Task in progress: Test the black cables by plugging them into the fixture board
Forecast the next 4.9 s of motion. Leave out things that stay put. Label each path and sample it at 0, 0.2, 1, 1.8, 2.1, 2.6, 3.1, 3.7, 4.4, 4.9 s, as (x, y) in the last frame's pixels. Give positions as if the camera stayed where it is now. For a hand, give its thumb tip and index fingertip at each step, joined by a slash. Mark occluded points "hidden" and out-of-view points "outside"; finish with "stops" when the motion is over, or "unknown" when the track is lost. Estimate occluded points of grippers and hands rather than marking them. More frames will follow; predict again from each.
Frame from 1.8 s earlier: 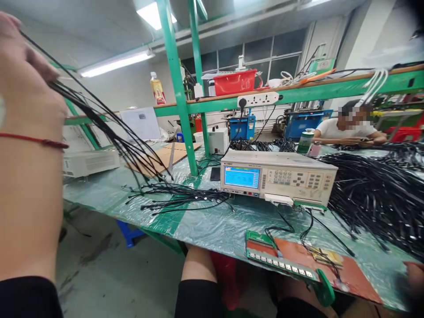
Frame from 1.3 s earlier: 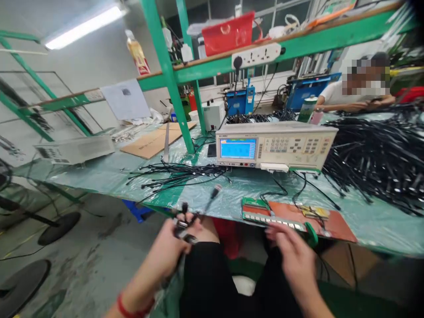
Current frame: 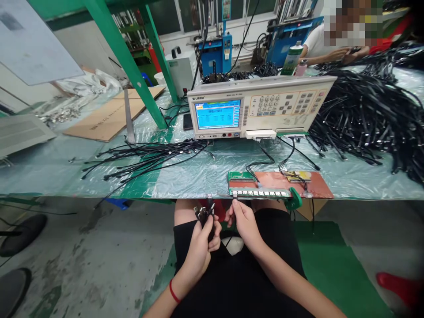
bundle of black cables: (207, 221) (210, 223) (214, 224) (224, 221) (221, 224) (225, 226) (230, 229) (230, 230) (233, 228) (237, 228)
left hand: (213, 215)/(218, 218) (216, 218)/(222, 219) (222, 216)/(226, 219) (232, 219)/(231, 218) (230, 219)/(226, 223) (238, 226)/(229, 227) (239, 226)/(236, 226) (235, 225)/(235, 227) (236, 221)/(239, 227) (241, 220)/(237, 228)
right hand: (232, 199)/(229, 213) (232, 197)/(232, 212) (243, 204)/(248, 219) (237, 213)/(236, 219) (248, 202)/(249, 215) (245, 197)/(244, 210) (247, 213)/(243, 222) (250, 204)/(251, 218) (249, 203)/(252, 219) (255, 207)/(251, 213)

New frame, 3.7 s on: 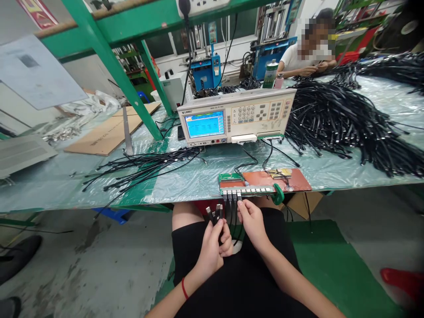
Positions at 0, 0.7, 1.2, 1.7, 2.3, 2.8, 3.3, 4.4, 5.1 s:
bundle of black cables: (221, 226) (224, 224) (226, 223) (228, 223) (230, 225) (237, 223) (234, 220) (237, 219) (238, 218)
left hand: (224, 220)/(226, 223) (224, 216)/(229, 223) (229, 215)/(227, 223) (226, 214)/(228, 219) (226, 216)/(235, 222) (235, 216)/(239, 216) (233, 212)/(237, 218) (243, 218)/(235, 219) (245, 218)/(237, 221)
right hand: (238, 201)/(241, 215) (237, 201)/(241, 215) (241, 202)/(239, 209) (246, 199)/(251, 213) (241, 200)/(242, 208) (261, 208)/(256, 208) (249, 198)/(248, 206) (249, 196)/(249, 205) (251, 194)/(252, 201)

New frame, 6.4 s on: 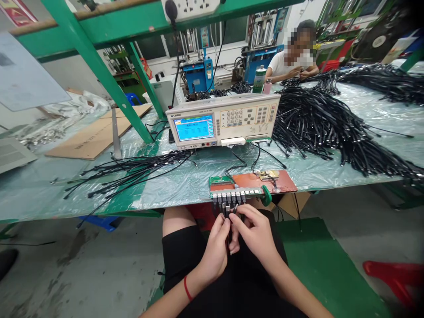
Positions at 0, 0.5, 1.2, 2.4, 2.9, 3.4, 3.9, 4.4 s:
bundle of black cables: (229, 219) (232, 221) (233, 222) (235, 217) (236, 236) (225, 246) (199, 264) (229, 230)
left hand: (230, 218)/(233, 221) (225, 215)/(229, 221) (233, 214)/(236, 220) (248, 223)/(256, 237) (223, 263)/(211, 227) (185, 295)/(187, 293) (173, 273)/(188, 248) (229, 237)/(229, 229)
right hand: (234, 213)/(234, 216) (247, 202)/(250, 212) (248, 198)/(250, 210) (248, 215)/(244, 220) (258, 200)/(260, 213) (259, 197)/(261, 210) (188, 273)/(184, 275) (218, 249)/(226, 250)

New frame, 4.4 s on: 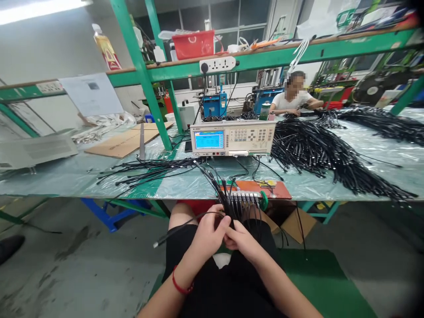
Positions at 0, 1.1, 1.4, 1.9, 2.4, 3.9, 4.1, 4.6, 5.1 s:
bundle of black cables: (229, 212) (235, 215) (238, 212) (241, 213) stops
left hand: (228, 214)/(230, 212) (235, 213)/(237, 223) (244, 211)/(245, 218) (249, 210)/(248, 222) (247, 211)/(253, 221) (263, 222)/(263, 229) (256, 215)/(255, 222) (251, 213)/(254, 221) (254, 216)/(257, 223)
right hand: (220, 222)/(225, 232) (282, 196)/(272, 204) (278, 200)/(274, 214) (278, 198)/(273, 212) (277, 195)/(274, 210) (276, 194)/(272, 202) (287, 197)/(282, 207) (278, 199)/(273, 211) (280, 196)/(271, 206)

